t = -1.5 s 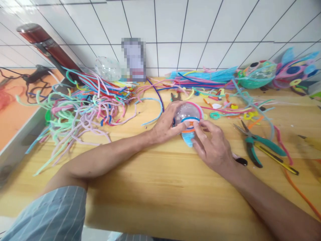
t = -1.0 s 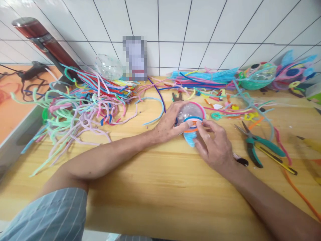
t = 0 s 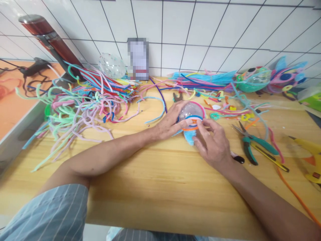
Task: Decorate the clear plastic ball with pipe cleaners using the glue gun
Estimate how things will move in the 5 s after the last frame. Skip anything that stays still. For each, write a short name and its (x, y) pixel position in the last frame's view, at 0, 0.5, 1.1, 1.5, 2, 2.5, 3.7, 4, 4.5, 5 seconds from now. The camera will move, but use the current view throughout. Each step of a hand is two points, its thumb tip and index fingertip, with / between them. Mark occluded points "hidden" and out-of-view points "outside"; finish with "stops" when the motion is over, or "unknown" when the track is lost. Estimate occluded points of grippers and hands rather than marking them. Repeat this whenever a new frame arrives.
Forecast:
left hand: (192, 123)/(193, 103) (193, 126)/(193, 102) (193, 126)/(195, 103) (191, 121)/(193, 101) (192, 130)/(187, 101) (191, 128)/(187, 105) (191, 130)/(192, 105) (192, 128)/(189, 103) (191, 124)/(186, 101) (192, 125)/(186, 101)
right hand: (194, 136)/(198, 120) (194, 136)/(199, 120) (192, 137)/(206, 118) (197, 136)/(210, 115) (217, 127)/(210, 130) (200, 129)/(201, 115) (197, 129)/(198, 117) (196, 130)/(202, 115) stops

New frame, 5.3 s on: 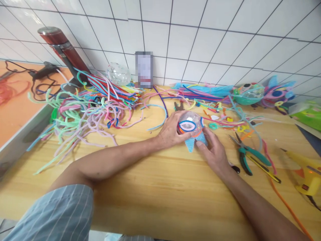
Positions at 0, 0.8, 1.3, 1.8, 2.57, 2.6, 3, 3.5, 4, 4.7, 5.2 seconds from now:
left hand: (193, 134)/(189, 113) (194, 136)/(188, 111) (192, 134)/(187, 111) (192, 134)/(187, 111) (190, 134)/(184, 111) (190, 134)/(185, 111) (189, 137)/(185, 112) (190, 135)/(183, 108) (193, 136)/(185, 109) (194, 114)/(192, 105) (147, 128)/(152, 131)
right hand: (197, 142)/(201, 127) (196, 142)/(201, 126) (196, 141)/(199, 126) (196, 141)/(200, 125) (196, 141)/(200, 125) (197, 141)/(201, 125) (197, 144)/(201, 125) (196, 144)/(200, 125) (197, 142)/(200, 125) (213, 133)/(214, 131) (217, 133)/(213, 138)

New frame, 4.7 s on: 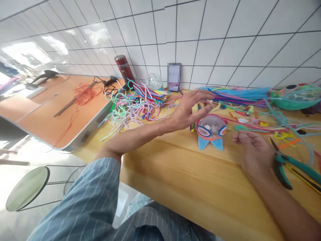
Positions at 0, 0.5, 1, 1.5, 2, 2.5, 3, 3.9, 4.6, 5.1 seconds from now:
left hand: (213, 107)/(214, 102) (173, 119)/(176, 122) (186, 147)/(187, 151) (187, 154)/(189, 154) (181, 151)/(186, 154) stops
right hand: (237, 133)/(239, 132) (242, 133)/(238, 139) (236, 133)/(234, 140) (232, 132)/(235, 143) (235, 132)/(230, 140) (230, 135)/(225, 144) (225, 139)/(227, 152) (215, 146)/(224, 157) stops

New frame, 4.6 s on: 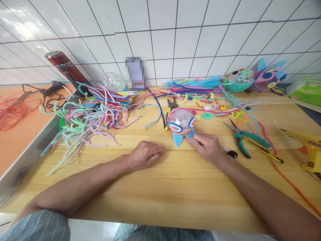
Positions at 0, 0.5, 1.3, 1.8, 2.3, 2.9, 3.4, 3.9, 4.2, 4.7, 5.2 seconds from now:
left hand: (158, 152)/(165, 154) (157, 152)/(165, 154) (157, 151)/(164, 154) (157, 151)/(164, 154) (161, 153)/(167, 153) (166, 154)/(170, 151) (165, 152)/(170, 151) (122, 112)/(128, 114) (125, 118)/(125, 120) (130, 120)/(129, 123) (136, 119)/(136, 123)

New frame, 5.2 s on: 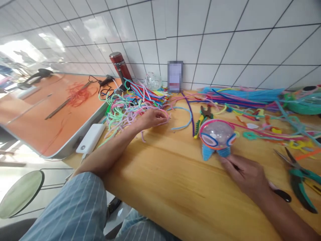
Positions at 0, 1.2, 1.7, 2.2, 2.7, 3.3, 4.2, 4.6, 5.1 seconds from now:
left hand: (167, 120)/(165, 123) (169, 145)/(168, 147) (154, 115)/(154, 119) (154, 112)/(153, 114) (154, 113)/(154, 115) (156, 106)/(159, 104) (134, 96)/(135, 100) (125, 86)/(125, 92) (118, 101)/(120, 100)
right hand: (221, 159)/(228, 171) (228, 154)/(230, 149) (227, 155)/(226, 153) (226, 156)/(223, 155) (225, 155)/(223, 155) (224, 154)/(223, 156) (225, 155)/(225, 156) (226, 156)/(226, 156) (227, 156)/(228, 157)

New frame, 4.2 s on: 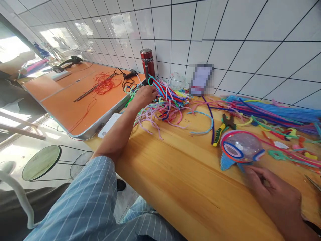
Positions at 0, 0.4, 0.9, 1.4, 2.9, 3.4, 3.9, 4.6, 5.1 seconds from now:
small pink pipe cleaner loop with red and white end: hidden hidden hidden hidden (264, 167) (265, 178) (242, 183) (250, 150) (193, 127)
left hand: (157, 93)/(156, 97) (152, 82)/(150, 88) (140, 96)/(141, 95) unknown
right hand: (247, 169)/(244, 171) (246, 171)/(245, 171) (247, 171)/(247, 172) (245, 168)/(241, 169) (280, 161)/(281, 175) (271, 168)/(269, 182) (248, 180)/(247, 183) (241, 184)/(239, 181) (232, 179)/(231, 179)

